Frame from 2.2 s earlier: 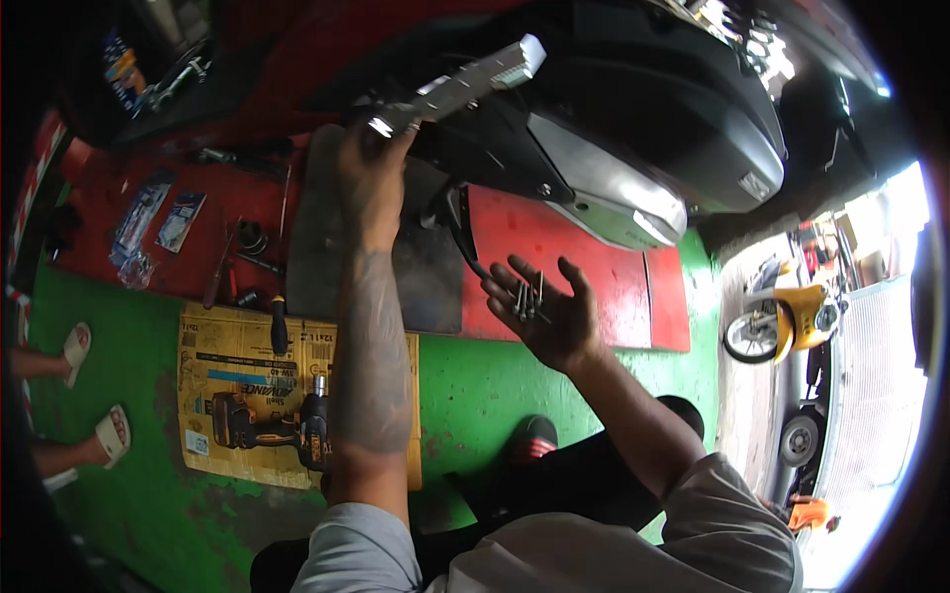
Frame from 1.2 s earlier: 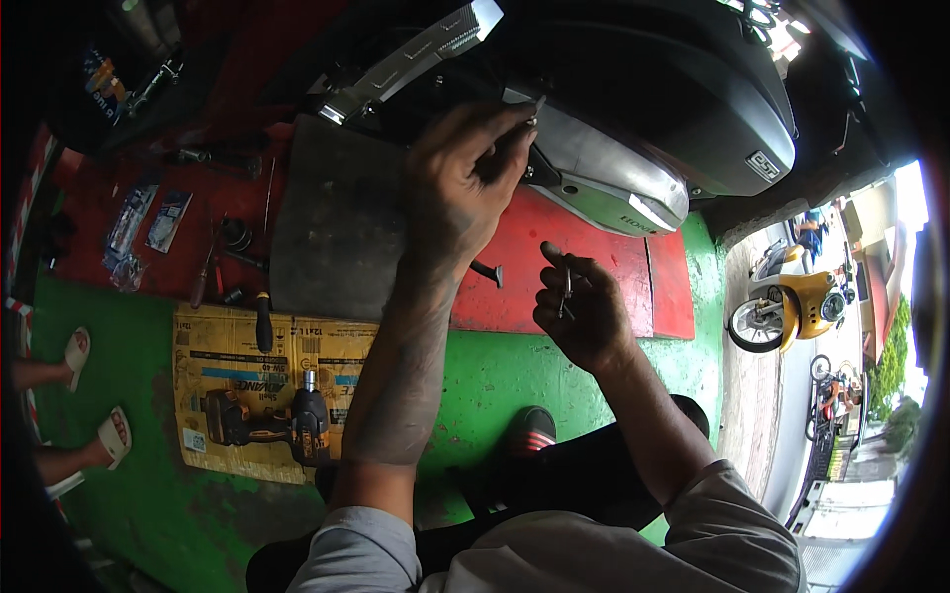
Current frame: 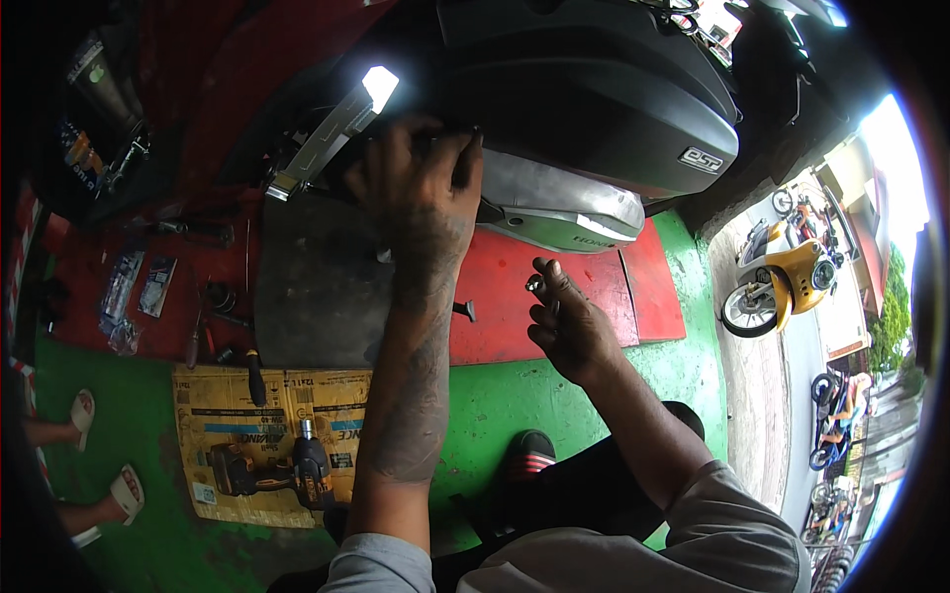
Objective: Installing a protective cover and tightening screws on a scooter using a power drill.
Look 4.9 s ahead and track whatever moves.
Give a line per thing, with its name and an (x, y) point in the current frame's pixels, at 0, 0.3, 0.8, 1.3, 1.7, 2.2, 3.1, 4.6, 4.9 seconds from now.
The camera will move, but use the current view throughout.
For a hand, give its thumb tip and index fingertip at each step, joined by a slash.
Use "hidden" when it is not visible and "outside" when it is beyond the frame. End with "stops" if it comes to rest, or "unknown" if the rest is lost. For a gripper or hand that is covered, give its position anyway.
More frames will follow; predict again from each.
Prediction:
handful of metal screws: (536, 286) (544, 276) (589, 279) (577, 308) (577, 301) (606, 286) hidden (540, 285) (543, 304)
metal screw: hidden hidden (549, 186) (568, 166) (560, 158) (560, 158) hidden hidden hidden
metal screw: hidden hidden hidden hidden hidden (600, 220) (638, 188) hidden hidden
metal screw: hidden hidden hidden hidden hidden hidden hidden (520, 280) (480, 230)
left hand: (470, 148)/(466, 140) (515, 218)/(507, 189) (548, 208)/(545, 195) (556, 168)/(558, 147) (572, 274)/(574, 244) (595, 256)/(597, 240) (639, 210)/(638, 199) (513, 291)/(515, 279) (473, 242)/(474, 235)
right hand: (558, 264)/(533, 264) (568, 257)/(540, 255) (599, 247)/(570, 252) (599, 281)/(571, 272) (606, 268)/(565, 260) (609, 267)/(600, 242) (656, 220)/(640, 206) (526, 300)/(518, 279) (526, 293)/(513, 270)

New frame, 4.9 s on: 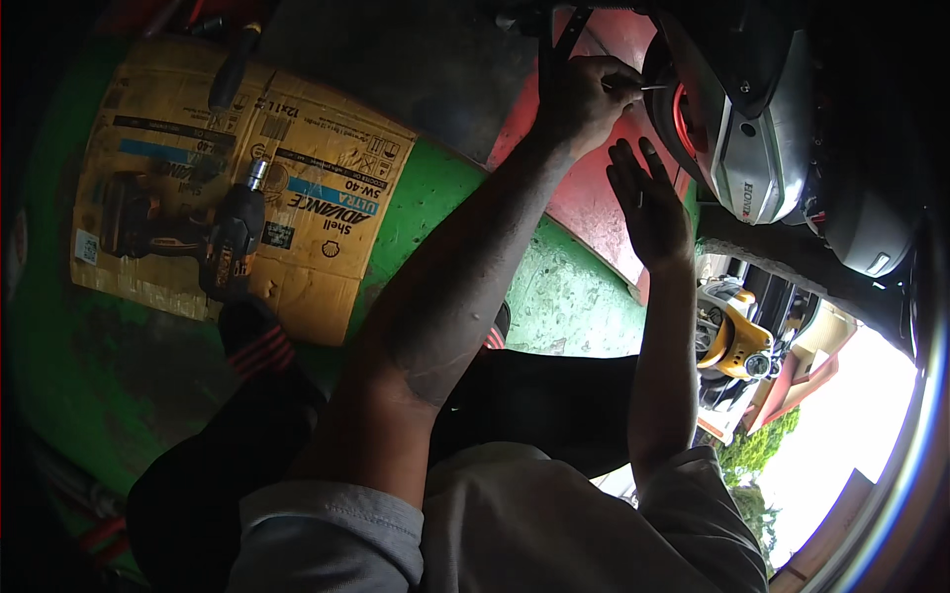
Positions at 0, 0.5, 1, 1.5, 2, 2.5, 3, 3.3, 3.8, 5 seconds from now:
black and orange cordless impact driver: (202, 240) (202, 240) (202, 240) (202, 240) (202, 240) (202, 240) (226, 242) (247, 298) (194, 279) (194, 288)
long steel socket extension: outside outside outside outside outside outside outside outside outside (462, 28)
short chrome socket: (257, 173) (257, 173) (257, 173) (257, 173) (257, 173) (257, 173) (267, 174) (244, 112) outside outside
handful of metal screws: (641, 197) (663, 198) (680, 200) hidden hidden hidden hidden hidden hidden hidden
metal screw: (652, 87) (663, 65) (677, 84) hidden hidden hidden hidden hidden hidden hidden
left hand: (635, 89)/(638, 85) (644, 64)/(644, 62) (676, 87)/(667, 71) (644, 80)/(625, 44) (612, 124)/(599, 102) (324, 154)/(314, 128) (212, 256)/(223, 212) (241, 319)/(238, 252) (228, 297)/(229, 259) (259, 256)/(245, 223)
right hand: (639, 176)/(631, 143) (643, 173)/(626, 170) (668, 200)/(682, 179) (700, 179)/(695, 171) (690, 168)/(688, 168) (526, 160)/(523, 157) (270, 174)/(289, 174) (321, 94)/(323, 121) outside (457, 77)/(356, 43)

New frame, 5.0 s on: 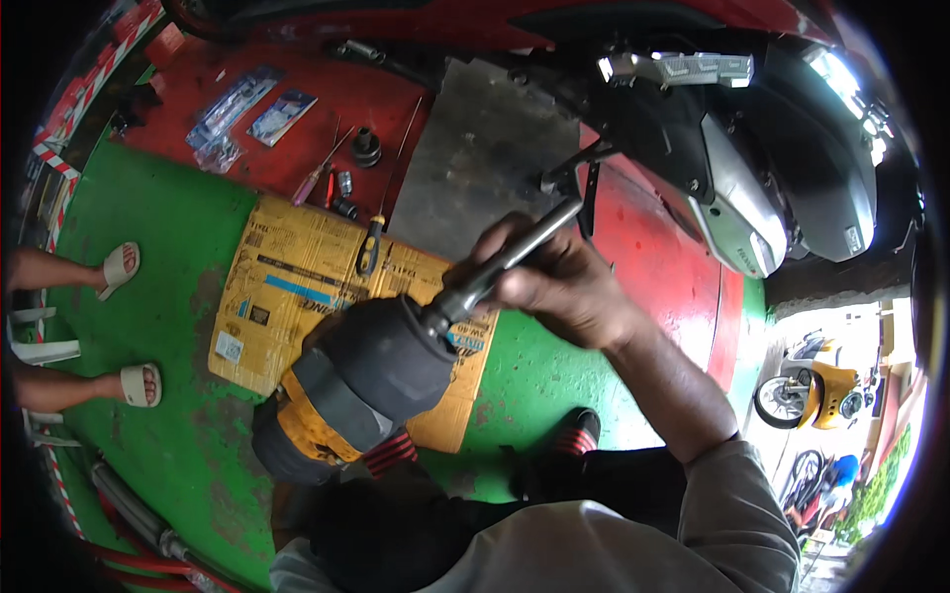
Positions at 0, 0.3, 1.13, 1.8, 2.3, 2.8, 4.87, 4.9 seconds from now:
black and orange cordless impact driver: (364, 382) (370, 372) (359, 353) (629, 373) (651, 373) (655, 353) (711, 401) (711, 401)
long steel socket extension: (512, 255) (547, 230) (502, 176) (683, 250) (686, 241) (689, 230) (742, 298) (743, 298)
left hand: (414, 365)/(401, 346) (406, 367)/(400, 337) (393, 377)/(402, 320) (589, 317)/(611, 344) (606, 320)/(629, 319) (609, 298)/(636, 304) (690, 412)/(720, 368) (691, 413)/(720, 367)
right hand: (513, 279)/(473, 258) (442, 320)/(442, 295) (429, 349)/(447, 290) (685, 264)/(650, 276) (698, 259)/(667, 271) (707, 241)/(666, 247) (741, 322)/(724, 328) (742, 321)/(725, 327)

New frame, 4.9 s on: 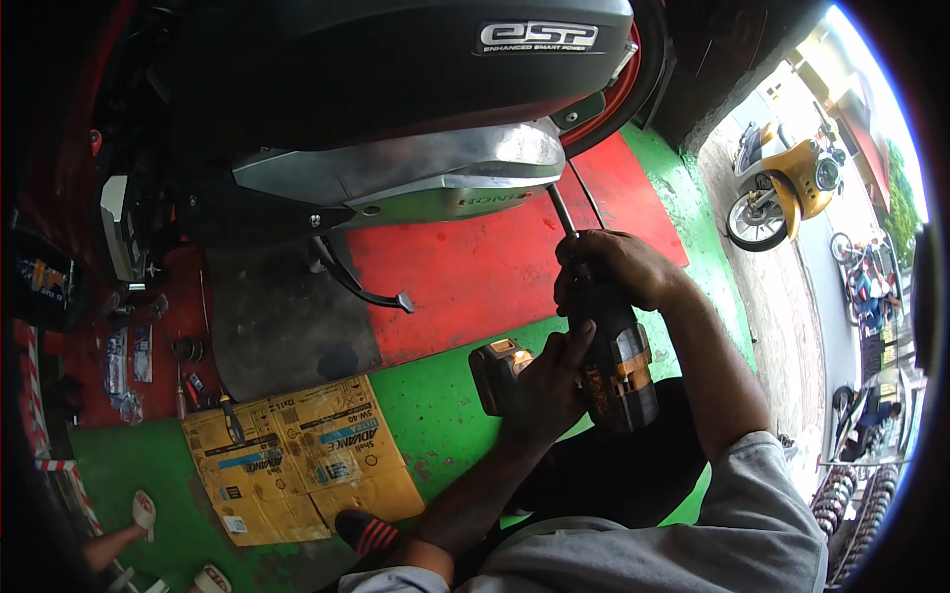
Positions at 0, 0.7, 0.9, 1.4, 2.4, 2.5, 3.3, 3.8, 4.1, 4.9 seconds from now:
black and orange cordless impact driver: (601, 359) (603, 346) (605, 345) (603, 339) (450, 443) (402, 408) (387, 386) (361, 367) (365, 362) (379, 342)
long steel socket extension: (564, 216) (561, 205) (563, 206) (568, 208) (358, 220) (314, 194) (284, 187) (275, 191) (274, 186) (276, 176)
left hand: (597, 374)/(583, 318) (608, 356)/(583, 302) (607, 356)/(574, 298) (601, 351)/(576, 301) (445, 386)/(452, 340) (388, 386)/(379, 329) (381, 407)/(315, 320) (321, 371)/(297, 293) (371, 371)/(284, 291) (406, 375)/(276, 288)
right hand: (576, 247)/(562, 266) (577, 221)/(560, 243) (577, 221)/(561, 243) (582, 229)/(573, 253) (353, 298)/(352, 333) (311, 230)/(304, 275) (327, 201)/(293, 244) (312, 192)/(276, 222) (312, 184)/(278, 220) (325, 134)/(277, 182)

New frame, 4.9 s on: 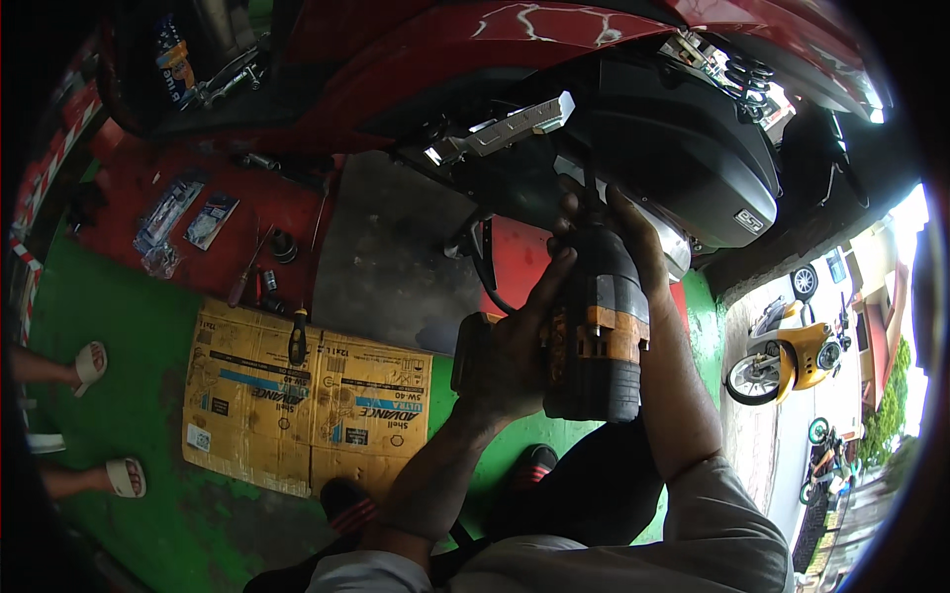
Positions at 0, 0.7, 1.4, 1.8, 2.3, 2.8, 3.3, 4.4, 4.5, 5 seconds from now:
black and orange cordless impact driver: (595, 323) (645, 380) (655, 362) (658, 355) (654, 362) (694, 391) (701, 381) (660, 434) (636, 437) (599, 391)
long steel socket extension: (589, 185) (651, 235) (649, 225) (648, 220) (651, 226) (699, 268) (698, 263) (685, 320) (650, 330) (613, 297)
left hand: (586, 356)/(552, 250) (624, 396)/(620, 316) (650, 385)/(636, 293) (653, 382)/(638, 285) (655, 379)/(626, 309) (686, 413)/(695, 340) (695, 401)/(704, 329) (639, 445)/(673, 398) (613, 445)/(648, 404) (583, 393)/(626, 365)
right hand: (622, 185)/(572, 185) (669, 250)/(632, 241) (674, 239)/(630, 226) (675, 230)/(632, 221) (678, 246)/(638, 238) (716, 290)/(689, 287) (716, 278)/(688, 274) (683, 352)/(664, 346) (651, 359)/(638, 359) (608, 322)/(602, 332)

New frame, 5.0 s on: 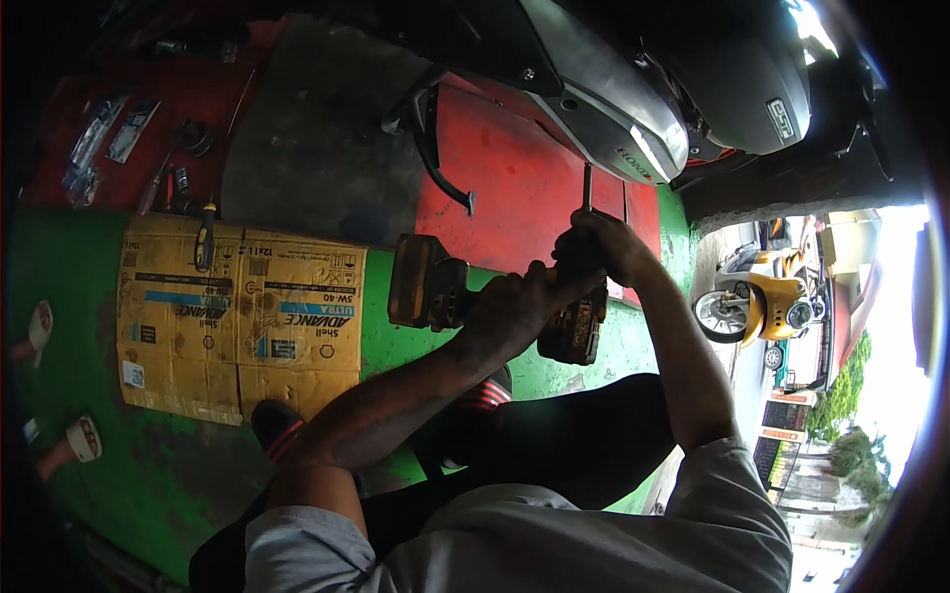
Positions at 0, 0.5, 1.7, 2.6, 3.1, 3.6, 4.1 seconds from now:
black and orange cordless impact driver: (561, 301) (559, 292) (562, 319) (509, 259) (513, 247) (505, 251) (471, 266)
long steel socket extension: (586, 190) (588, 184) (560, 184) (519, 125) (521, 118) (514, 119) (458, 126)
left hand: (542, 301)/(598, 273) (545, 288)/(594, 262) (563, 333)/(549, 260) (511, 283)/(540, 262) (551, 290)/(552, 252) (550, 272)/(555, 272) (517, 272)/(522, 266)
right hand: (577, 218)/(569, 230) (585, 209)/(572, 216) (565, 199)/(552, 225) (501, 148)/(483, 161) (505, 135)/(490, 147) (511, 139)/(492, 149) (451, 150)/(434, 174)

